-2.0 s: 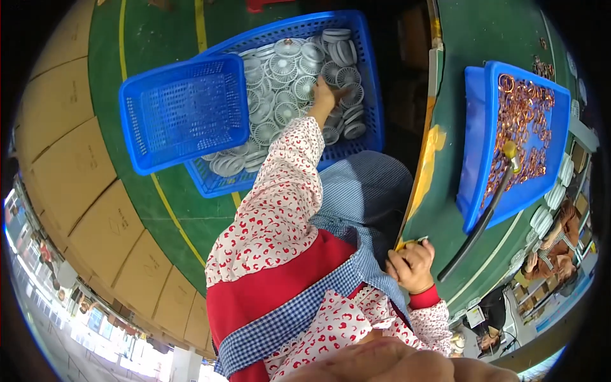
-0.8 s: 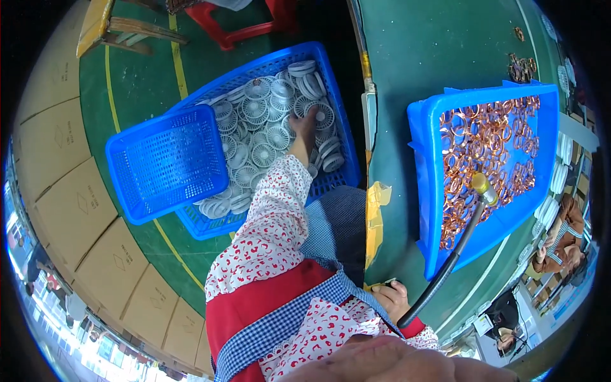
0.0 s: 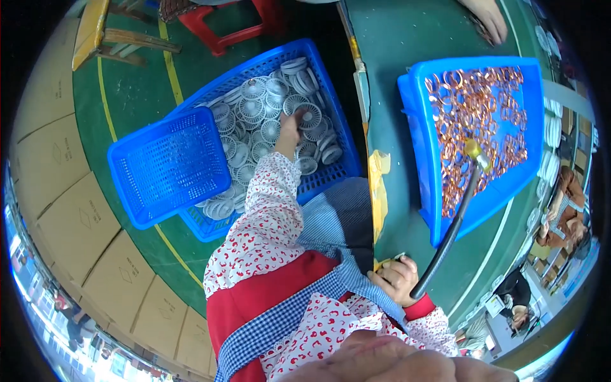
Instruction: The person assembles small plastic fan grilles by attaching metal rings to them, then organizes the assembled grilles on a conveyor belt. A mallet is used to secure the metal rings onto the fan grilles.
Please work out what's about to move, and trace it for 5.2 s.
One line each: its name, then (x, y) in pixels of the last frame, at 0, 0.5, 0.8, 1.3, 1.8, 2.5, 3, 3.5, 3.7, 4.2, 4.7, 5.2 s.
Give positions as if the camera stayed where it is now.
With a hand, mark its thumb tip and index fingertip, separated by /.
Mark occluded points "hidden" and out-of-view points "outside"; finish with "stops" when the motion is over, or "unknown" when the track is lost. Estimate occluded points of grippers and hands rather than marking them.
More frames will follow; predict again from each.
white plastic fan grille: hidden (268, 142) (409, 290) (445, 274) (444, 280) (444, 280) (455, 263) (462, 275) (450, 280) (447, 297) (448, 300) (487, 254)
white plastic fan grille: hidden (249, 177) (356, 305) (425, 281) (401, 282) (399, 290) stops
copper metal ring: hidden hidden hidden hidden (433, 298) (417, 368) (449, 314) (438, 280) (447, 289) (445, 295) (445, 290) hidden
left hand: (303, 109)/(291, 102) (241, 173)/(248, 136) (365, 299)/(384, 251) (430, 274)/(444, 244) (403, 270)/(422, 250) (434, 272)/(447, 275) (457, 267)/(470, 248) (467, 270)/(463, 266) (455, 276)/(452, 268) (448, 289)/(444, 287) (445, 287)/(443, 284) (478, 234)/(481, 225)
right hand: (380, 279)/(368, 276) (371, 272)/(369, 266) (458, 281)/(462, 278) (421, 289)/(426, 289) (429, 298)/(437, 295) (415, 364)/(421, 369) (444, 311)/(449, 314) (438, 280)/(442, 279) (443, 291)/(450, 287) (440, 295)/(449, 297) (437, 295)/(446, 293) (431, 294)/(441, 294)

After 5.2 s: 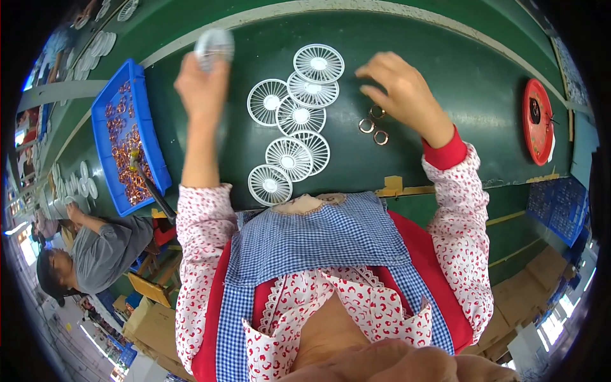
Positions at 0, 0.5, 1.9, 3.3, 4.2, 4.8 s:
white plastic fan grille: (215, 49) (172, 77) stops
white plastic fan grille: (318, 64) (318, 64) (330, 85) (323, 91) (221, 47) (219, 51)
white plastic fan grille: (312, 89) (312, 89) (312, 89) (312, 89) (312, 89) (325, 65)
copper metal ring: (367, 125) (356, 113) (336, 86) (329, 91) hidden hidden
copper metal ring: (397, 106) (397, 106) (397, 106) (397, 106) (400, 99) (406, 86)
left hand: (225, 55)/(216, 56) (274, 61)/(257, 37) (328, 87)/(338, 84) (328, 97)/(329, 88) (238, 73)/(241, 42) (322, 86)/(315, 73)
right hand: (364, 94)/(358, 78) (363, 116)/(359, 107) (345, 93)/(338, 78) (339, 104)/(333, 90) (398, 101)/(400, 92) (409, 92)/(409, 90)

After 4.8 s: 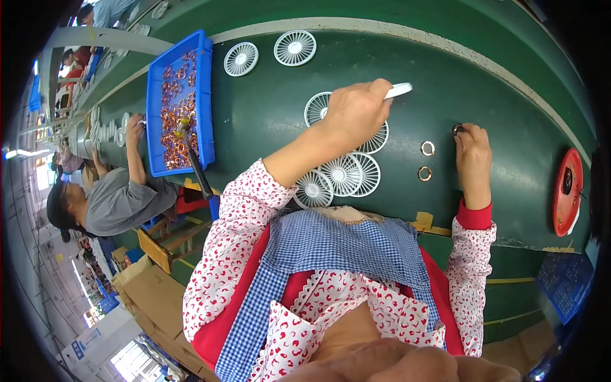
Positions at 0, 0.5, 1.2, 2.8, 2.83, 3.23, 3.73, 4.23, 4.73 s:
white plastic fan grille: (393, 92) (400, 114) (397, 116) (383, 69) (375, 59) (354, 46) stops
white plastic fan grille: (372, 137) (372, 137) (372, 137) (372, 137) (372, 137) (372, 137) (380, 132) (394, 120) (390, 124)
copper metal ring: (458, 130) (408, 117) (404, 119) (384, 77) (376, 66) hidden hidden hidden hidden
copper metal ring: (428, 148) (428, 148) (428, 148) (428, 148) (428, 148) (427, 141) (427, 124) (398, 130) (390, 130)
left hand: (385, 109)/(382, 96) (391, 113)/(400, 115) (390, 123)/(398, 114) (374, 80)/(369, 72) (364, 71)/(360, 63) (355, 101)/(367, 71) (361, 143)/(377, 107) (380, 116)/(382, 114) (380, 128)/(385, 124)
right hand: (460, 136)/(460, 134) (408, 124)/(410, 111) (403, 126)/(406, 112) (424, 112)/(426, 95) (426, 119)/(428, 103) (425, 146)/(428, 136) (427, 132)/(431, 127) (400, 140)/(401, 121) (397, 140)/(393, 123)

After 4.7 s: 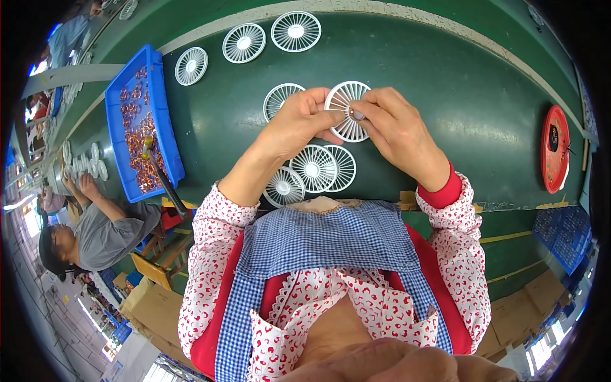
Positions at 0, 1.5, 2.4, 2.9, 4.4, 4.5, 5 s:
white plastic fan grille: (350, 111) (342, 103) (351, 98) (357, 20) (346, 30) stops
white plastic fan grille: (284, 103) (284, 103) (284, 103) (284, 103) (354, 126) (354, 124) (356, 118)
copper metal ring: hidden hidden hidden (400, 150) (362, 126) (365, 125) (363, 120)
left hand: (345, 112)/(350, 107) (332, 114)/(338, 103) (351, 107)/(347, 102) (348, 34)/(351, 24) (345, 125)/(355, 121) (345, 126)/(356, 119) (345, 125)/(354, 115)
right hand: (365, 121)/(358, 105) (349, 112)/(354, 99) (358, 112)/(363, 100) (400, 157)/(404, 137) (365, 133)/(368, 117) (364, 132)/(367, 116) (362, 129)/(366, 113)

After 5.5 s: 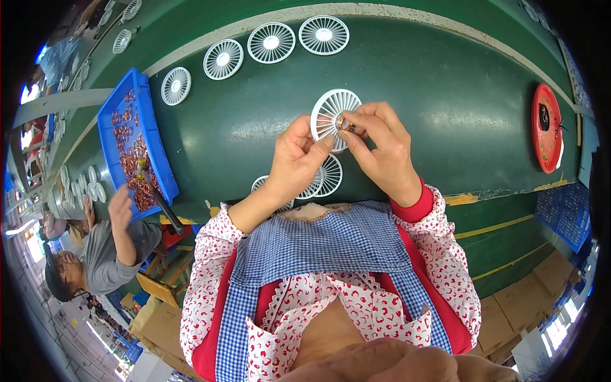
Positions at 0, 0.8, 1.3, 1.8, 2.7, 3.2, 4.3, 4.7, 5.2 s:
white plastic fan grille: (336, 119) (335, 109) (388, 41) (382, 36) stops
white plastic fan grille: (269, 193) (269, 193) (269, 193) (257, 198) hidden hidden (272, 163) stops
copper metal ring: (343, 123) (341, 109) hidden hidden hidden hidden hidden hidden hidden
handful of copper rings: hidden hidden hidden hidden (132, 182) (134, 174) (372, 114) stops
left hand: (331, 138)/(334, 123) (338, 120)/(333, 112) (375, 53)/(383, 41) (283, 214)/(285, 184) (378, 150)/(366, 123) (355, 162)/(352, 116) (283, 180)/(268, 141) (288, 184)/(263, 142) (290, 180)/(272, 150)
right hand: (344, 133)/(347, 115) (338, 122)/(346, 105) (399, 99)/(408, 84) (342, 144)/(338, 138) (164, 174)/(149, 176) (148, 160)/(147, 156) (399, 110)/(398, 99) (378, 125)/(373, 110) (381, 113)/(373, 103)

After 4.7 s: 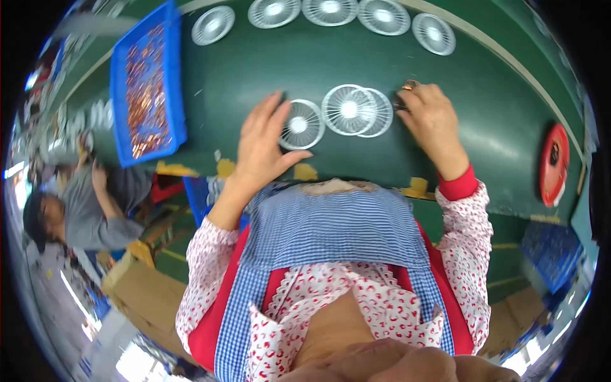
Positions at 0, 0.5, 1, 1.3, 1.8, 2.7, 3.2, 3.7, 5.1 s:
white plastic fan grille: (298, 124) (291, 122) (288, 95) (311, 103) (316, 113) (308, 114) (209, 70) stops
white plastic fan grille: (348, 110) (348, 110) (348, 110) (348, 110) (348, 110) (348, 110) (348, 110) (339, 111) (327, 121)
copper metal ring: hidden hidden (340, 102) (339, 107) (326, 114) hidden hidden hidden hidden
copper metal ring: hidden hidden hidden hidden hidden hidden (406, 86) (382, 97) (332, 124)
left hand: (304, 151)/(289, 102) (305, 149)/(294, 114) (268, 91)/(290, 89) (305, 105)/(319, 98) (307, 111)/(324, 108) (309, 118)/(313, 112) (214, 86)/(211, 71) (336, 129)/(331, 77) (321, 108)/(334, 120)
right hand: (404, 113)/(404, 98) (410, 103)/(405, 91) (350, 111)/(351, 104) (344, 118)/(339, 99) (335, 120)/(329, 103) (320, 127)/(312, 113) (413, 93)/(410, 77) (384, 105)/(382, 88) (348, 132)/(334, 118)

